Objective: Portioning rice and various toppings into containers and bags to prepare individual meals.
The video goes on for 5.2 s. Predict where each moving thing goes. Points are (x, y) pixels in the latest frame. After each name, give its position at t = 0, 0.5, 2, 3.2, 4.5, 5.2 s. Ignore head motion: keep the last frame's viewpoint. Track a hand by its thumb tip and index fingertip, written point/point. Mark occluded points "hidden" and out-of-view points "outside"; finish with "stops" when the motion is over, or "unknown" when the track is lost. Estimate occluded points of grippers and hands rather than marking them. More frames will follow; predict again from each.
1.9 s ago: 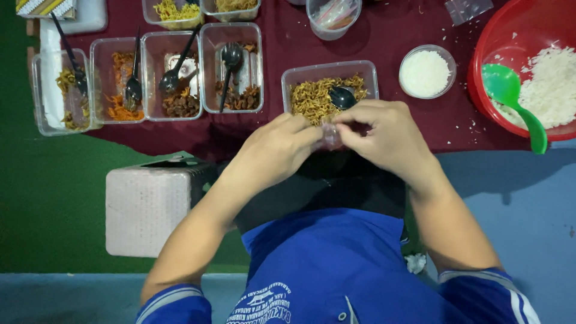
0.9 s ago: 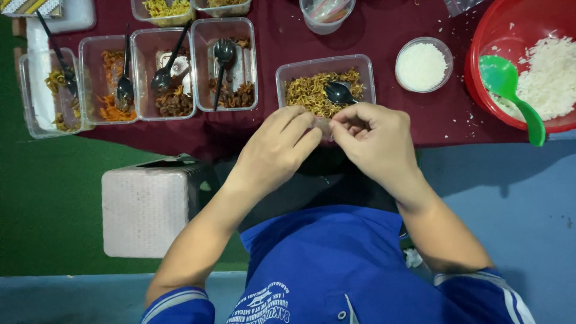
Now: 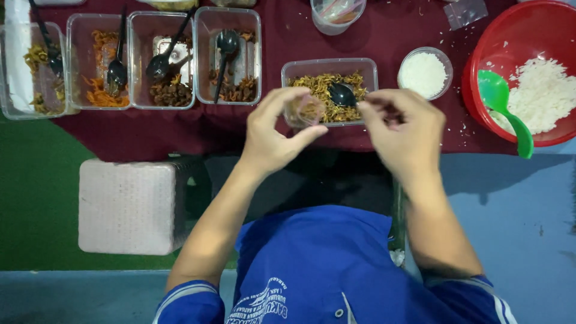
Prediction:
small clear zip bag: (304, 111) (294, 85) (294, 85) (308, 92) (314, 98) (312, 96)
black plastic spork: (349, 97) (360, 104) (364, 87) (364, 81) (377, 90) (382, 106)
left hand: (327, 130)/(309, 91) (316, 105)/(289, 62) (313, 103)/(287, 64) (330, 104)/(316, 70) (333, 108)/(324, 75) (337, 103)/(316, 73)
right hand: (361, 103)/(367, 96) (379, 118)/(387, 110) (387, 85)/(378, 80) (387, 76)/(382, 70) (408, 81)/(401, 81) (416, 93)/(405, 99)

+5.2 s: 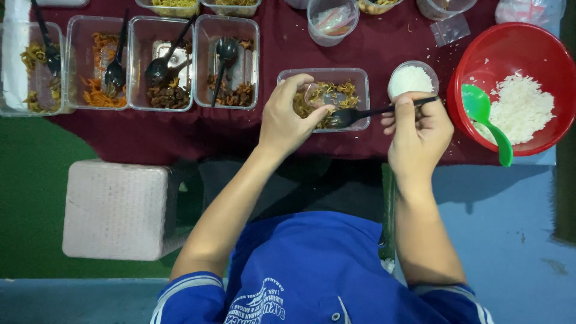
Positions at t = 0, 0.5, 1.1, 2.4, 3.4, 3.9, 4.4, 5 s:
small clear zip bag: (308, 101) (314, 106) (315, 107) (313, 103) (319, 108) (321, 109) (320, 106) (293, 91)
black plastic spork: (373, 111) (373, 111) (363, 104) (377, 99) (353, 98) (351, 99) (364, 99) (383, 105)
left hand: (331, 108)/(311, 79) (324, 114)/(319, 85) (330, 124)/(325, 85) (331, 115)/(321, 81) (330, 126)/(331, 90) (345, 125)/(339, 84) (331, 120)/(331, 85) (311, 100)/(293, 70)
right hand: (405, 99)/(395, 105) (412, 100)/(402, 103) (379, 103)/(372, 100) (408, 107)/(399, 100) (364, 90)/(354, 89) (365, 92)/(354, 93) (379, 90)/(369, 91) (401, 103)/(391, 103)

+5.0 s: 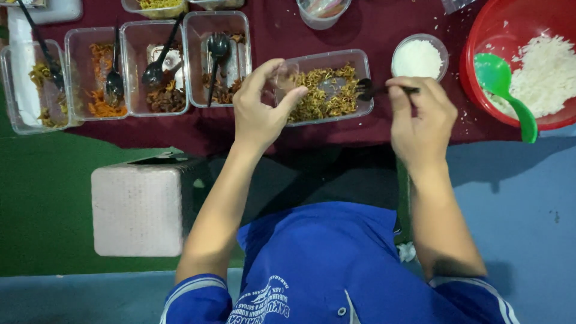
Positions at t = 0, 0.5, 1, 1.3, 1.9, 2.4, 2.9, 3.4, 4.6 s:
small clear zip bag: (284, 83) (287, 87) (290, 88) (292, 86) (304, 91) (306, 94) (310, 91) (313, 85) (316, 95)
black plastic spork: (380, 89) (373, 97) (360, 102) (369, 95) (360, 79) (348, 79) (327, 78) (348, 67) (347, 83)
left hand: (303, 90)/(281, 61) (308, 99)/(284, 67) (310, 101)/(288, 66) (312, 99)/(291, 62) (324, 101)/(310, 65) (324, 105)/(315, 72) (327, 101)/(315, 73) (330, 95)/(322, 56) (324, 92)/(328, 82)
right hand: (398, 85)/(388, 85) (396, 89)/(386, 89) (380, 99)/(374, 94) (397, 95)/(392, 90) (382, 78)/(378, 76) (364, 66)/(356, 69) (333, 73)/(322, 69) (364, 55)/(354, 50) (354, 74)/(345, 76)

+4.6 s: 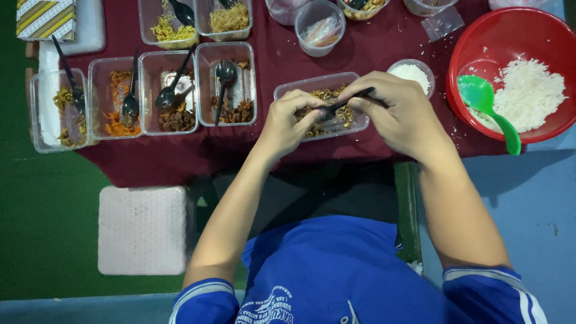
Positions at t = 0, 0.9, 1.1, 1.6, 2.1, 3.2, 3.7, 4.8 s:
small clear zip bag: (315, 114) (322, 109) (319, 106) (322, 104) (323, 111) stops
black plastic spork: (342, 103) (362, 97) (361, 101) (361, 105) (359, 110) (353, 114) (352, 109) (348, 104)
left hand: (323, 112)/(326, 103) (318, 106)/(319, 96) (322, 111)/(320, 88) (326, 121)/(310, 72) (313, 105)/(317, 90) (323, 117)/(327, 117) (321, 126)/(326, 121) (318, 123)/(325, 118)
right hand: (348, 96)/(340, 97) (338, 102)/(338, 96) (338, 101)/(338, 96) (340, 106)/(341, 103) (338, 112)/(339, 109) (328, 118)/(331, 113) (328, 114)/(330, 113) (330, 113)/(336, 114)

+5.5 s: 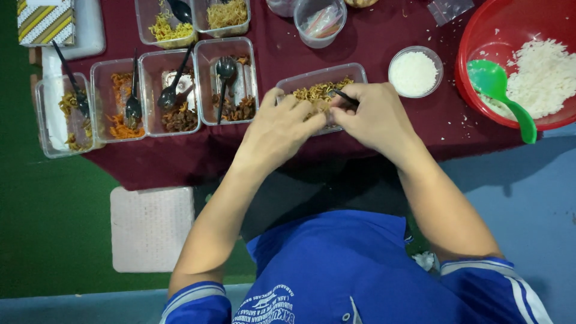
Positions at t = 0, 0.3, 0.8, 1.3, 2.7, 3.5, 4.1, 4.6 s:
small clear zip bag: (322, 110) (320, 111) (312, 105) (304, 105) (291, 107) (291, 106) (289, 110) (300, 115)
black plastic spork: (348, 99) (347, 97) (351, 90) (358, 105) (355, 101) (337, 97) (329, 105) (331, 98)
left hand: (316, 118)/(321, 113) (319, 119)/(321, 108) (325, 118)/(313, 83) (316, 116)/(305, 91) (304, 118)/(286, 92) (310, 113)/(291, 86) (311, 114)/(295, 88) (320, 121)/(308, 95)
right hand: (331, 112)/(332, 109) (324, 110)/(325, 106) (320, 91)/(324, 84) (336, 79)/(333, 83) (381, 99)/(371, 93) (360, 103)/(353, 99) (347, 110)/(341, 108) (345, 85)/(335, 84)

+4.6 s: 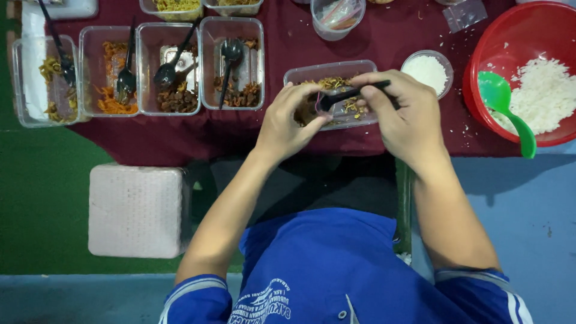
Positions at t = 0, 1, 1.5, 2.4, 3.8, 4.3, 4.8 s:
small clear zip bag: (311, 107) (323, 107) (331, 110) (348, 135) (336, 151) (412, 66) (431, 90)
black plastic spork: (349, 94) (375, 96) (364, 108) (357, 114) stops
left hand: (329, 116)/(322, 87) (312, 92)/(316, 86) (337, 95)/(337, 89) (345, 124)/(348, 121) (330, 143)/(330, 143) (301, 137)/(298, 131) (285, 120)/(283, 122)
right hand: (367, 81)/(356, 78) (408, 93)/(396, 90) (392, 109)/(383, 103) (356, 131)/(358, 121) (347, 145)/(346, 142) (431, 60)/(427, 63) (463, 75)/(454, 78)

